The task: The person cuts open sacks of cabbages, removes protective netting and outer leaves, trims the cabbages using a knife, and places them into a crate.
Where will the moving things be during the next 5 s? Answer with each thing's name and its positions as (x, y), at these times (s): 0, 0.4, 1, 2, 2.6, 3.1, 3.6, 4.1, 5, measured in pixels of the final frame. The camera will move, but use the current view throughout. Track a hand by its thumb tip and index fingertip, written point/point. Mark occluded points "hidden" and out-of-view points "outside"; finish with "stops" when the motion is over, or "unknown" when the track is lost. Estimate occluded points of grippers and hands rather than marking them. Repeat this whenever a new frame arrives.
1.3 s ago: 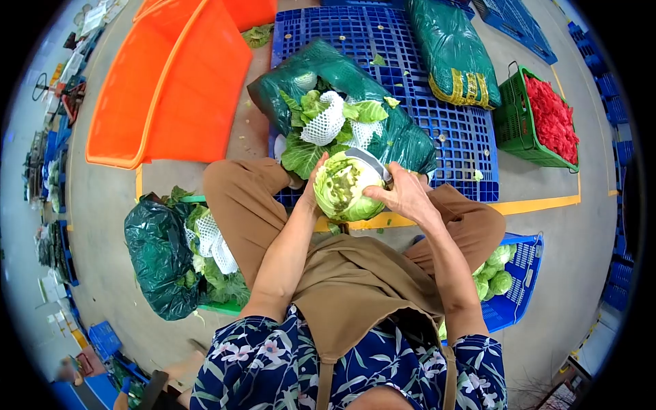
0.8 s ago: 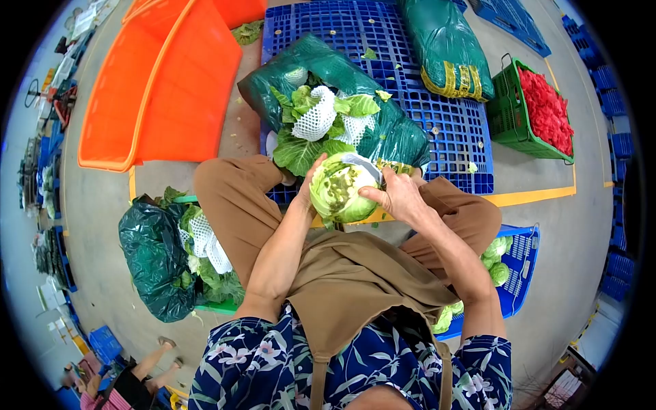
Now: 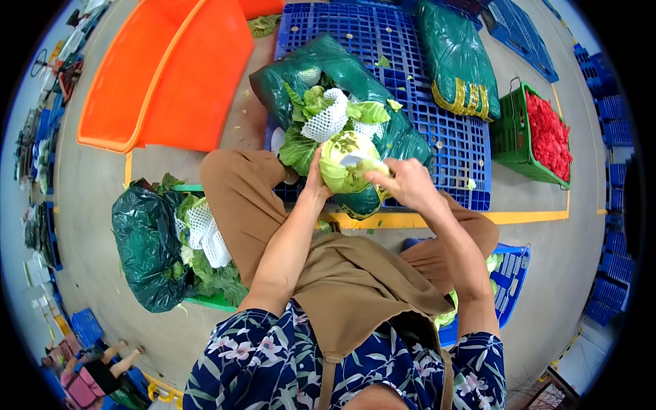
pale green cabbage: (348, 162) (314, 136) (340, 149) (356, 162) (355, 159) (349, 152) (319, 131) (314, 132) (339, 141)
curved trimming knife: (365, 164) (379, 138) (357, 122) (378, 142) (380, 151) (371, 139) (368, 144) (364, 106) (367, 126)
left hand: (323, 143)/(348, 141) (286, 132)/(308, 118) (311, 126)/(329, 117) (333, 135)/(350, 129) (333, 130)/(354, 132) (324, 128)/(344, 128) (286, 128)/(309, 115) (282, 125)/(301, 111) (308, 118)/(334, 116)
right hand: (367, 179)/(389, 182) (376, 153)/(395, 161) (342, 154)/(374, 142) (369, 190)/(394, 158) (364, 178)/(390, 164) (355, 142)/(377, 149) (368, 152)/(373, 154) (358, 121)/(377, 126) (344, 155)/(375, 137)

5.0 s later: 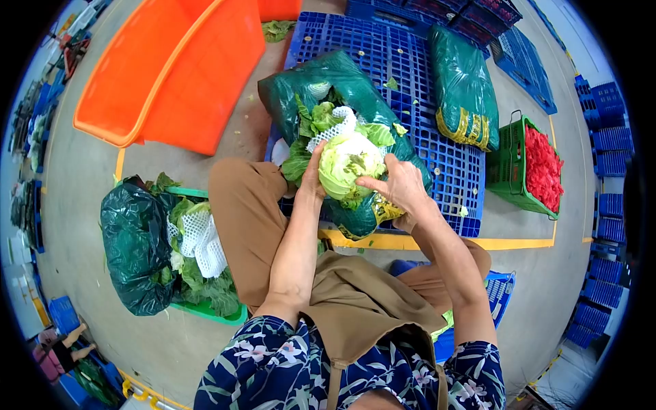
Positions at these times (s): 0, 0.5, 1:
curved trimming knife: (383, 156) (382, 153) (364, 149)

